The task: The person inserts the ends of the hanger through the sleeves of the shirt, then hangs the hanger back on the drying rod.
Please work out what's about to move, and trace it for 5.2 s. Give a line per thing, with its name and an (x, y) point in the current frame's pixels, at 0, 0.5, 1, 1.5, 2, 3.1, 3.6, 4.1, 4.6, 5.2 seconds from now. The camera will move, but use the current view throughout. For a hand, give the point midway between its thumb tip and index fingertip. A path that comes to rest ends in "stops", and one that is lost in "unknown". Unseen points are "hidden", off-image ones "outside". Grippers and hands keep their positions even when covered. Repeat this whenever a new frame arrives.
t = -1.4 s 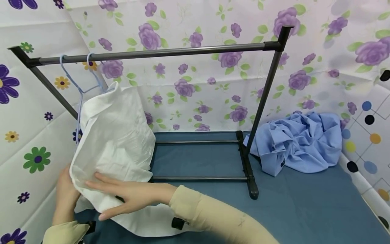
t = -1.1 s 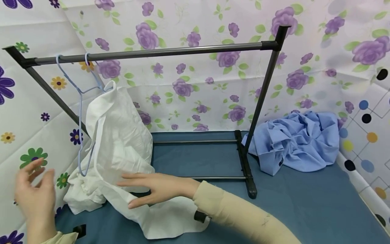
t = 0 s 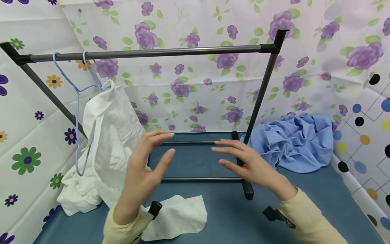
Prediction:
light blue shirt: (292, 142) (292, 142) (292, 142) (292, 142) (290, 139) (285, 148) (291, 167) (295, 180) (292, 181) (300, 158)
left hand: (173, 143) (228, 143) (258, 148) (266, 144) (266, 142) (270, 159) (277, 178) (280, 186) (280, 181) (281, 166)
right hand: (215, 156) (268, 130) (316, 123) (319, 131) (304, 130) (290, 150) (297, 171) (296, 191) (293, 187) (303, 169)

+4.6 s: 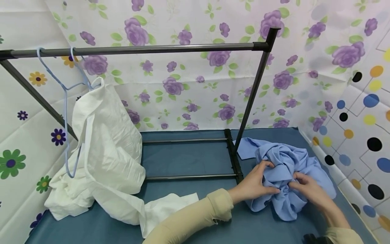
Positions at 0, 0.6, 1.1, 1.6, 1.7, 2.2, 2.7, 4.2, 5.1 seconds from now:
light blue shirt: (285, 175) (293, 151) (267, 124) (226, 118) (222, 121) (213, 146) (214, 167) (220, 177) (220, 180)
left hand: (272, 176) (273, 161) (242, 135) (208, 124) (205, 122) (205, 128) (209, 144) (199, 167) (189, 181)
right hand: (284, 182) (293, 164) (272, 138) (239, 125) (233, 125) (219, 133) (219, 146) (242, 166) (233, 200)

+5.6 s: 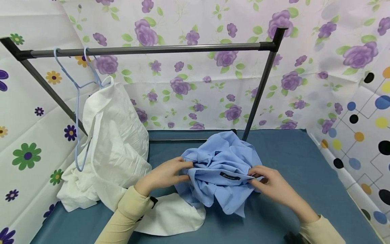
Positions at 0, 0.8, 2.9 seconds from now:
light blue shirt: (221, 173) (221, 166) (219, 106)
left hand: (189, 175) (184, 142) (150, 19)
right hand: (244, 177) (248, 129) (283, 9)

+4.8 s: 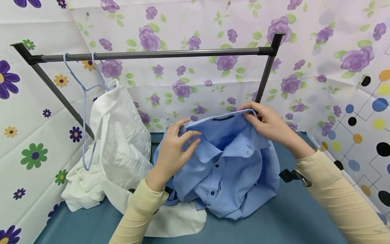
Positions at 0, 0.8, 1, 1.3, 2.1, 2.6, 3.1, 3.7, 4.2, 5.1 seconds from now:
left hand: (198, 138) (185, 132) (185, 131) (189, 129) (186, 130) (195, 136) (179, 122) (121, 100) (86, 108) (82, 124)
right hand: (237, 113) (237, 120) (240, 125) (242, 120) (241, 128) (240, 127) (239, 127) (240, 127) (241, 129) (240, 131)

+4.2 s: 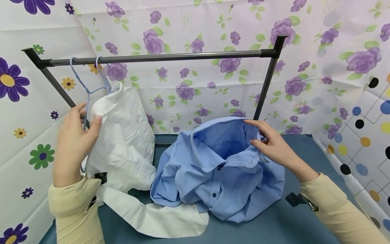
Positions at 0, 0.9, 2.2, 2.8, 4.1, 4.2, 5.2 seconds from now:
blue wire hanger: (89, 97) (86, 95) (63, 113) (43, 133) (27, 37) (33, 34) (147, 103)
left hand: (92, 109) (88, 125) (74, 144) (67, 158) (30, 158) (32, 156) (124, 132)

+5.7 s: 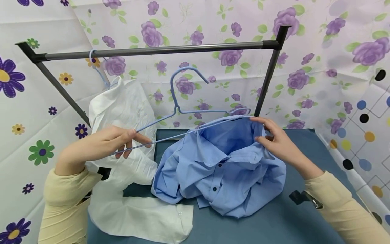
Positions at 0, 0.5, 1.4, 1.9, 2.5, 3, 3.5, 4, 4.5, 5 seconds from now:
light blue shirt: (221, 167) (220, 168) (219, 168) (220, 169) (222, 172) (223, 172) stops
blue wire hanger: (179, 115) (194, 129) (211, 128) (230, 131) (242, 133) (242, 133) (239, 137) (236, 138) stops
left hand: (143, 138) (152, 147) (174, 144) (193, 144) (206, 147) (207, 147) (204, 152) (202, 153) (199, 153) (201, 156)
right hand: (249, 127) (249, 127) (247, 128) (247, 129) (241, 134) (239, 133) (239, 131) (271, 129) (269, 139) (257, 141)

